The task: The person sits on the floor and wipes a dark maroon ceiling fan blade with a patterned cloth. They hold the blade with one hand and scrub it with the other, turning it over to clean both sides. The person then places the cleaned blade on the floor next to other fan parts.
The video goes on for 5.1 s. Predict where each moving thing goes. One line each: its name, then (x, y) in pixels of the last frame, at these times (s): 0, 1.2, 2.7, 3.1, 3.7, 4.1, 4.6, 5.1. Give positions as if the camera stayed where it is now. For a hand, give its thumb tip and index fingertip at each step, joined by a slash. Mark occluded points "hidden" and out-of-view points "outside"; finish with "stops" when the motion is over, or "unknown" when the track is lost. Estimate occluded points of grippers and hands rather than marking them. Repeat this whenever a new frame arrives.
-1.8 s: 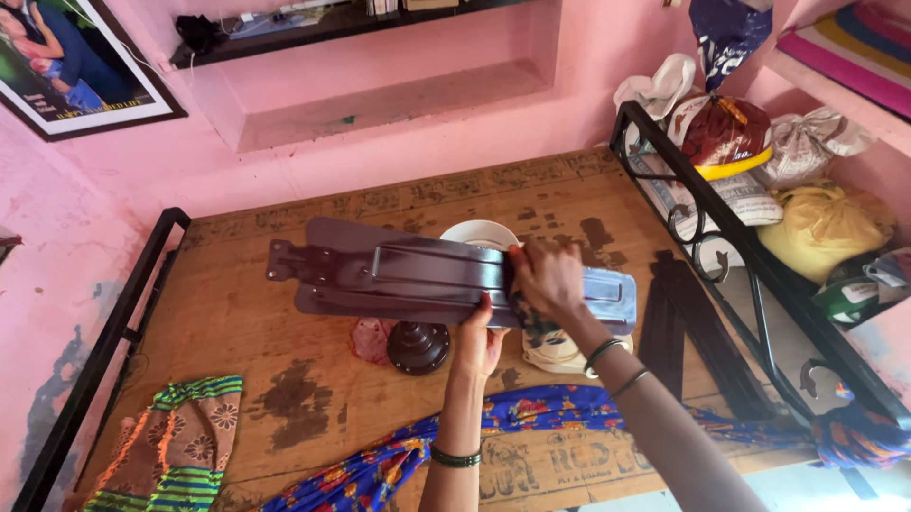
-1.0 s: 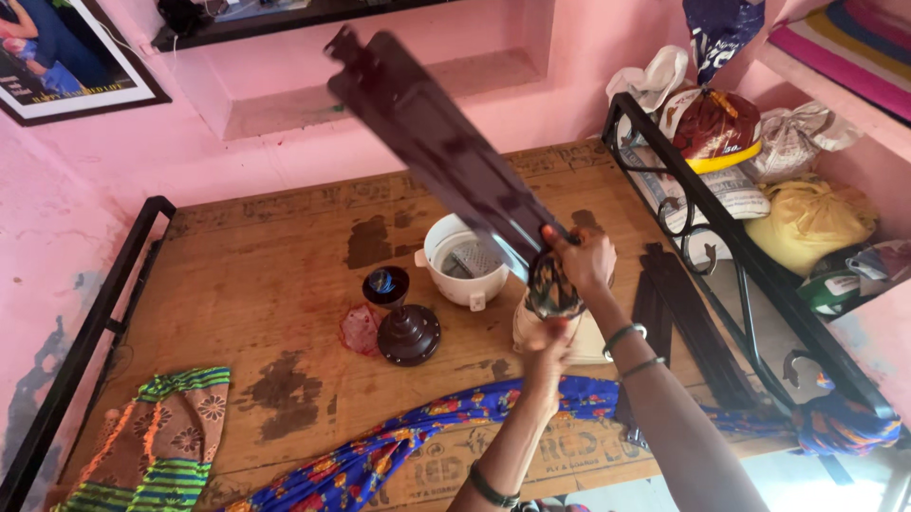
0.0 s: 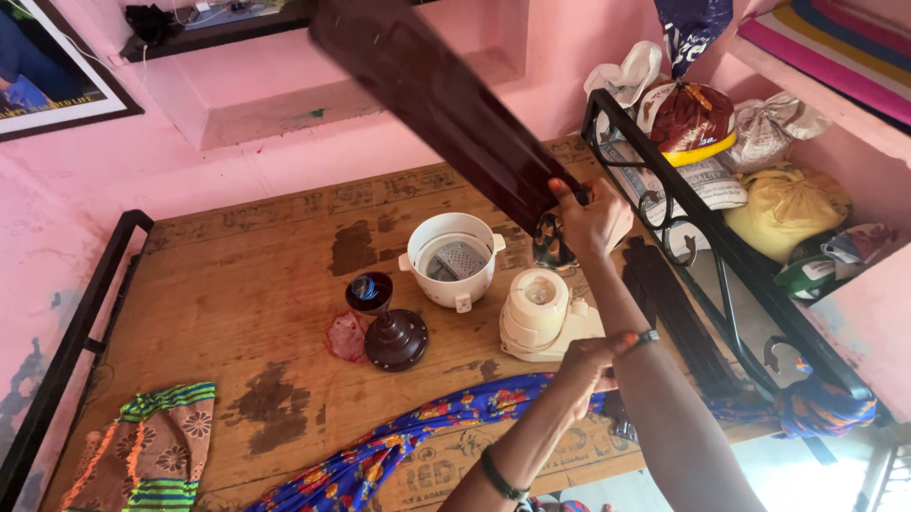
dark maroon fan blade: (448, 114) (488, 242) (497, 207) (613, 211) (632, 257) (667, 254) (645, 290) (666, 300)
dark patterned wiping cloth: (554, 239) (505, 276) (593, 317) (679, 264) (726, 353) (735, 336) (735, 367) (753, 372)
left hand: (627, 338)/(635, 349) (479, 257)/(477, 252) (486, 199)/(486, 197) (622, 199)/(631, 187) (664, 264)/(672, 257) (682, 239)/(694, 229) (659, 249)/(654, 252) (664, 291)/(647, 289)
right hand: (549, 185)/(584, 196) (526, 196)/(529, 230) (637, 272)/(628, 288) (728, 240)/(709, 241) (749, 316)/(742, 310) (756, 304)/(743, 302) (719, 329)/(719, 332) (738, 328)/(740, 332)

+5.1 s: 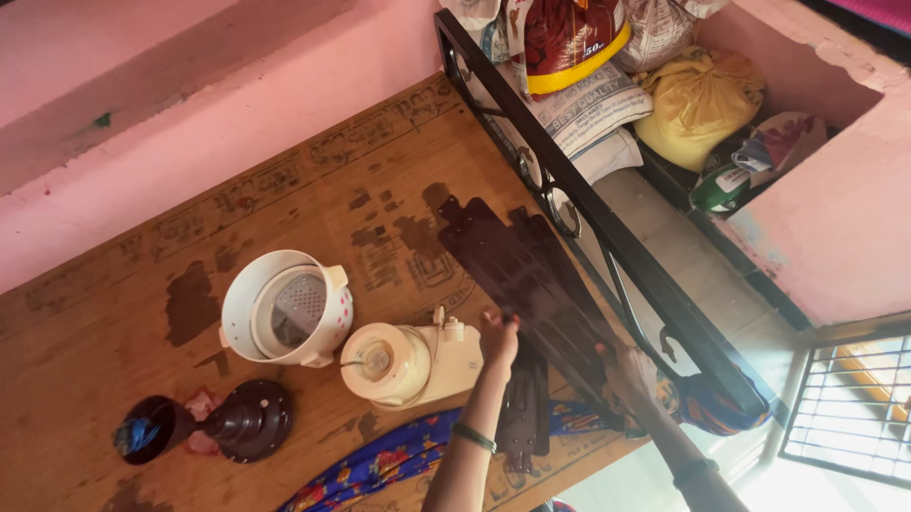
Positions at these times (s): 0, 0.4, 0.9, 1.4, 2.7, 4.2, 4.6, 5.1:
dark maroon fan blade: (538, 302) (561, 295) (565, 298) (575, 307) stops
dark maroon fan blade: (527, 384) (527, 384) (517, 334) (519, 343) (434, 381) outside outside outside
dark patterned wiping cloth: (621, 402) (614, 385) (616, 383) (628, 377) (492, 457) outside (197, 487) outside
left hand: (514, 318)/(499, 313) (530, 363)/(520, 352) (525, 394)/(508, 389) (514, 399)/(490, 391) (422, 423)/(421, 406) outside outside outside/(3, 499)
right hand: (602, 349)/(609, 346) (605, 329)/(612, 335) (610, 336)/(613, 336) (621, 344)/(621, 333) (477, 416)/(480, 415) (253, 494)/(238, 511) (259, 434)/(235, 428) outside

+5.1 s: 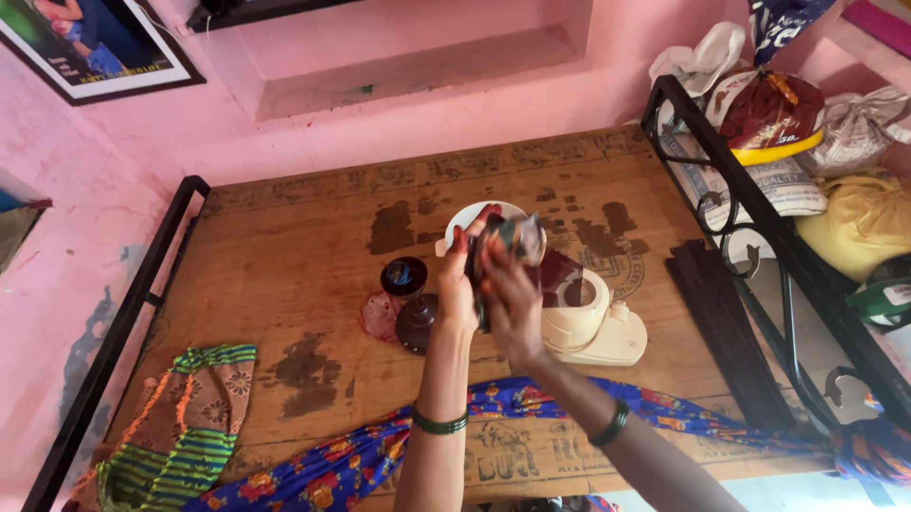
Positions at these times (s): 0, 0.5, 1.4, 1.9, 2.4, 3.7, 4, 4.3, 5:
dark maroon fan blade: (544, 273) (542, 266) (499, 259) (517, 259) (509, 256) (548, 221) (558, 228) (557, 221) (518, 240)
dark patterned wiping cloth: (510, 245) (513, 244) (522, 258) (529, 230) (523, 241) (566, 231) (563, 260) (568, 225) (564, 264)
left hand: (450, 233)/(490, 212) (460, 223)/(501, 194) (468, 229)/(489, 200) (477, 228)/(489, 199) (457, 223)/(478, 197) (528, 191)/(542, 160) (522, 199)/(532, 169) (532, 193)/(541, 165) (391, 212)/(429, 147)
right hand: (489, 279)/(485, 248) (493, 277)/(487, 247) (509, 259)/(515, 227) (513, 240)/(519, 208) (502, 252)/(512, 221) (554, 246)/(557, 217) (559, 255)/(559, 235) (557, 233)/(559, 204) (558, 217)/(561, 226)

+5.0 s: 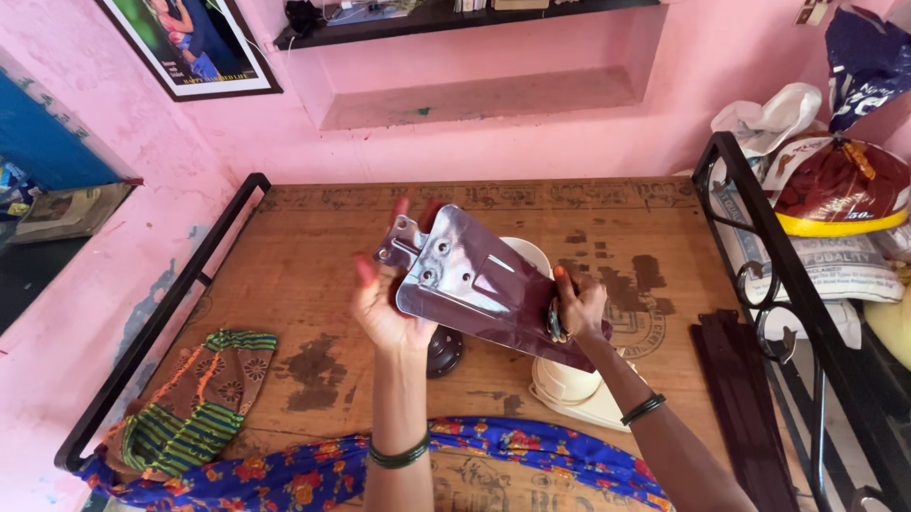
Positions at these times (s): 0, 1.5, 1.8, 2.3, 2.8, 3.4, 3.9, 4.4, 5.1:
dark maroon fan blade: (498, 292) (415, 291) (448, 294) (426, 292) (459, 290) (493, 287) (529, 294) (533, 306) (566, 333)
dark patterned wiping cloth: (558, 320) (614, 259) (525, 256) (616, 277) (543, 265) (548, 306) (579, 287) (543, 308) (509, 275)
left hand: (348, 257)/(408, 198) (383, 315)/(425, 273) (417, 307)/(459, 275) (393, 315)/(444, 269) (423, 304)/(471, 271) (470, 291)/(474, 277) (390, 309)/(436, 275) (409, 316)/(458, 283) (445, 322)/(505, 296)
right hand: (558, 272)/(563, 281) (589, 271)/(602, 240) (498, 291)/(504, 253) (630, 251)/(631, 228) (515, 305)/(517, 270) (536, 286)/(550, 275) (569, 306)/(571, 309) (536, 294)/(560, 251) (494, 301)/(504, 268)

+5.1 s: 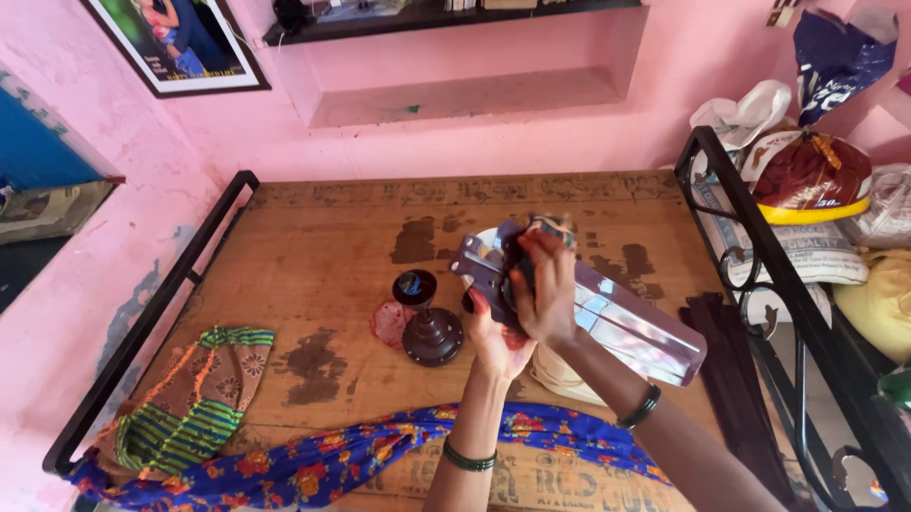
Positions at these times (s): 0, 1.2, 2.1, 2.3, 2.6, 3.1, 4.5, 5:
dark maroon fan blade: (584, 306) (572, 290) (532, 284) (524, 278) (553, 287) (538, 276) (485, 277) (458, 269)
dark patterned wiping cloth: (532, 249) (504, 236) (573, 281) (585, 274) (548, 252) (590, 267) (541, 268) (630, 276)
left hand: (466, 299)/(522, 273) (463, 281)/(513, 250) (401, 304)/(444, 256) (392, 303)/(433, 250) (413, 304)/(452, 253) (460, 288)/(483, 269) (465, 289)/(503, 268) (443, 282)/(480, 262)
right hand: (518, 274)/(528, 242) (496, 269)/(493, 238) (573, 271)/(586, 254) (575, 283)/(597, 251) (530, 283)/(544, 246) (581, 241)/(595, 244) (517, 297)/(533, 258) (621, 251)/(641, 251)

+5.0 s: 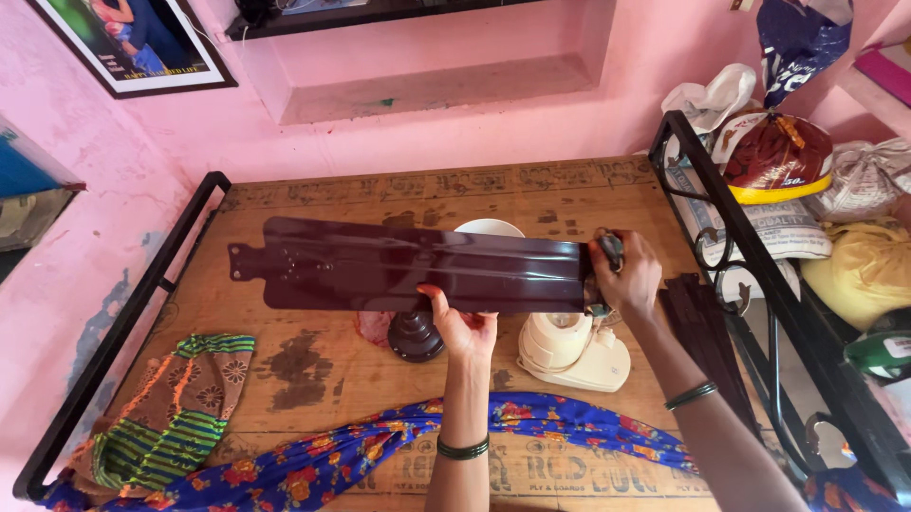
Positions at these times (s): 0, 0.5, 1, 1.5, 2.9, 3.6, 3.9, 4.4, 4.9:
dark maroon fan blade: (434, 270) (434, 262) (498, 258) (594, 238) (537, 165) (478, 212) (511, 215) (495, 259) (544, 257)
dark patterned wiping cloth: (604, 266) (583, 278) (555, 275) (656, 227) (549, 293) (584, 352) (576, 344) (558, 347) (542, 287)
left hand: (421, 285)/(456, 263) (449, 268)/(475, 257) (496, 268)/(522, 262) (431, 347)/(443, 332) (500, 237)/(503, 245) (464, 235)/(467, 233) (485, 236)/(482, 236) (467, 261)/(486, 246) (510, 282)/(545, 271)
right hand: (593, 242)/(613, 241) (614, 260)/(611, 259) (583, 255)/(586, 252) (682, 216)/(676, 203) (543, 273)/(549, 284) (567, 341)/(573, 336) (572, 332)/(573, 312) (549, 350)/(563, 320) (532, 250)/(534, 217)

